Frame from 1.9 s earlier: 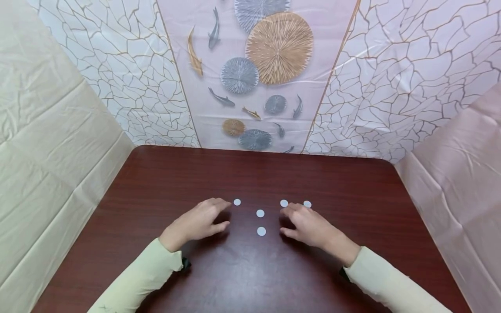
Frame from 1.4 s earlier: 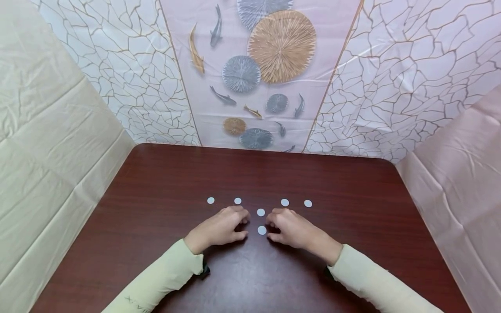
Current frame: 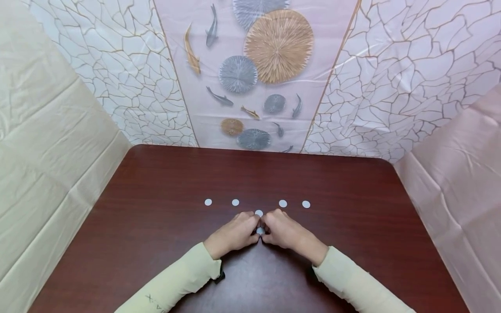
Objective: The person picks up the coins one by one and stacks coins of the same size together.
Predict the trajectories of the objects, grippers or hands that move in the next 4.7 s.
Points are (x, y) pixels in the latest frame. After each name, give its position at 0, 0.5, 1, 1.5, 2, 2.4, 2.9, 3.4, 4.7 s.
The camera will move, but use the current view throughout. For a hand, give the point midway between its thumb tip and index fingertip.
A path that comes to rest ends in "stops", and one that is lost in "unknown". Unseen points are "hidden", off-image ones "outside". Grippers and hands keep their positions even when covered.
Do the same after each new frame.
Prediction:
large silver coin: (260, 231) (260, 231) (260, 232) (257, 233) (249, 234) (242, 235) (233, 236) stops
left hand: (262, 230) (262, 231) (262, 232) (260, 232) (251, 234) (245, 235) (235, 236) stops
right hand: (270, 233) (270, 234) (269, 234) (266, 234) (257, 236) (252, 237) (243, 238) (242, 236) (263, 213)

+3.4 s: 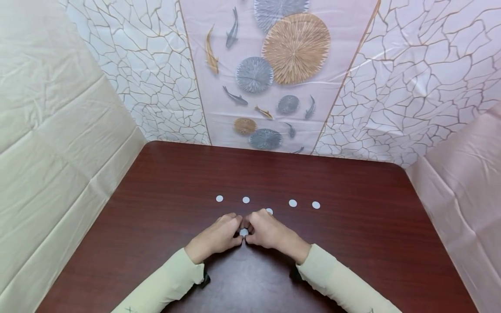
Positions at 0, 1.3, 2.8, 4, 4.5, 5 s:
large silver coin: (269, 211) (269, 211) (266, 213) (250, 231) (246, 232) (245, 232)
right hand: (253, 232) (273, 212) (271, 214) (256, 232) (253, 233) (252, 234)

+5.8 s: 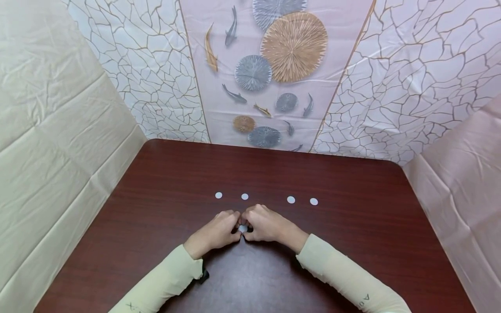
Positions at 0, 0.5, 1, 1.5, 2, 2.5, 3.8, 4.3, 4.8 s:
right hand: (250, 229) (251, 228) (250, 228) (250, 229) (250, 229) (250, 229) (287, 216) (323, 205) (321, 202)

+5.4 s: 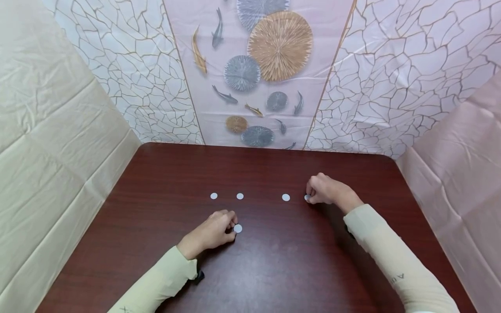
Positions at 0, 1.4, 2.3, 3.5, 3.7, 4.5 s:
medium silver coin: (308, 197) (307, 202) (308, 227) (308, 230) stops
left hand: (240, 228) (239, 228) (240, 228) (241, 227) (245, 222) (276, 199)
right hand: (312, 198) (312, 202) (314, 226) stops

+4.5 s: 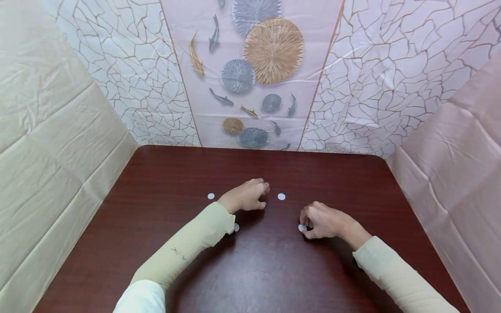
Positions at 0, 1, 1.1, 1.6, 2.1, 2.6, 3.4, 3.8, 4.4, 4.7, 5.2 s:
medium silver coin: (281, 197) (281, 197) (281, 197) (283, 197) (284, 197) (283, 195) (279, 203) (285, 211) (297, 224) (298, 226) (300, 227)
left hand: (271, 198) (285, 197) (285, 197) (287, 197) (287, 197) (284, 197) (281, 203) (286, 212) (298, 226) stops

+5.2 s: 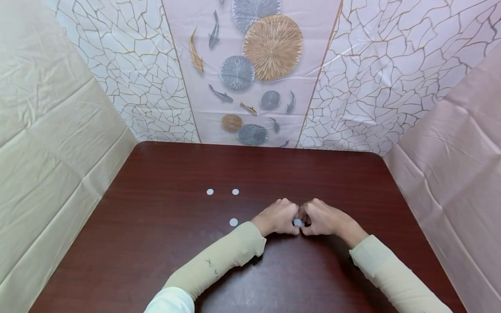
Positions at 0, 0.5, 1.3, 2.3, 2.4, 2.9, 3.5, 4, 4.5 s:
left hand: (297, 224) (299, 224) (297, 223) (298, 222) (298, 221) (299, 221) (299, 222) (283, 207) (250, 192)

